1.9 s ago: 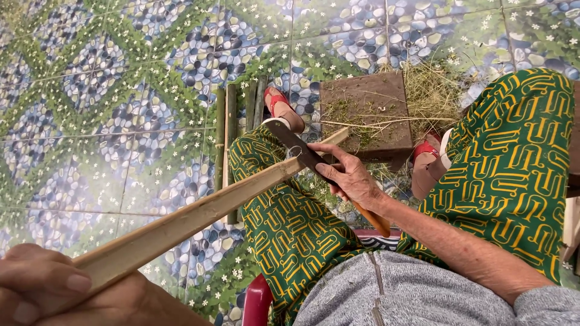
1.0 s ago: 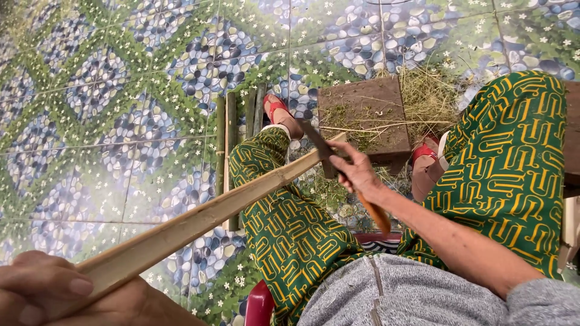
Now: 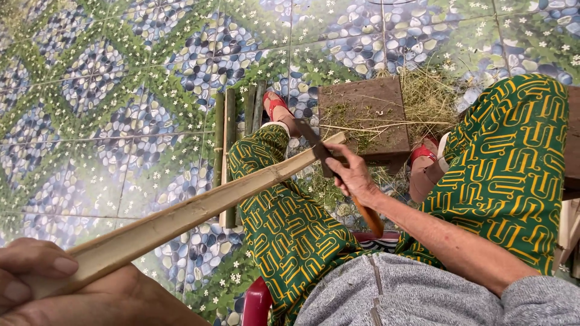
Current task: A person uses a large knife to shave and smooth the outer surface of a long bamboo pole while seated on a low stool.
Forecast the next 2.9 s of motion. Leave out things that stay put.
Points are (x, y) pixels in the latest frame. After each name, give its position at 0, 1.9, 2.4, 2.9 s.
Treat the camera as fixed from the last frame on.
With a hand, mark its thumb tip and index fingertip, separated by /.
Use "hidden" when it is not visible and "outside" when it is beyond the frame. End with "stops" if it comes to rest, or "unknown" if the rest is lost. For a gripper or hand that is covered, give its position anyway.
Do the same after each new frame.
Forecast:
long split bamboo strip: (201, 209) (204, 213) (204, 217) (202, 223)
large knife with orange handle: (335, 170) (352, 165) (362, 164) (364, 165)
left hand: outside/(21, 288) (34, 281)/(60, 303) (26, 270)/(67, 315) (47, 280)/(70, 292)
right hand: (329, 164)/(327, 148) (342, 155)/(340, 140) (348, 153)/(346, 138) (349, 153)/(344, 139)

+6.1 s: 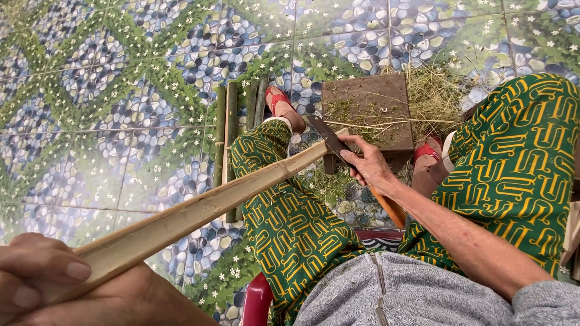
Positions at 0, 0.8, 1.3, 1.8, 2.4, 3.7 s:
large knife with orange handle: (353, 166) (344, 168) (345, 168) (343, 167) (333, 174) (374, 159)
left hand: (3, 285)/(37, 289) outside/(29, 289) (3, 303)/(38, 288) (12, 301)/(32, 295) outside/(28, 296) (53, 267)/(75, 285)
right hand: (342, 153)/(339, 139) (335, 161)/(330, 142) (335, 160)/(331, 141) (335, 160)/(329, 141) (327, 169)/(322, 148) (362, 148)/(360, 132)

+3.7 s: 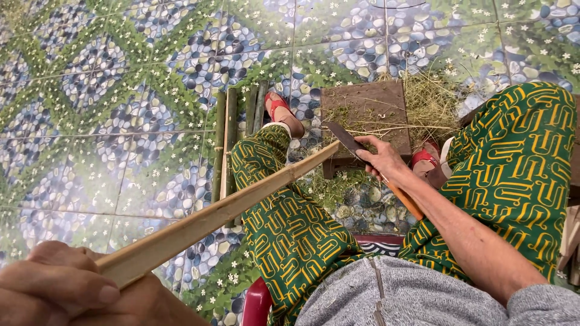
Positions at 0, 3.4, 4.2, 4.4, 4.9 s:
left hand: (55, 273)/(76, 291) (80, 274)/(41, 294) (37, 280)/(79, 312) (68, 254)/(72, 299) (12, 319)/(42, 291)
right hand: (359, 155)/(358, 139) (358, 166)/(359, 161) (360, 151)/(364, 169) (361, 147)/(366, 165) (350, 158)/(355, 172)

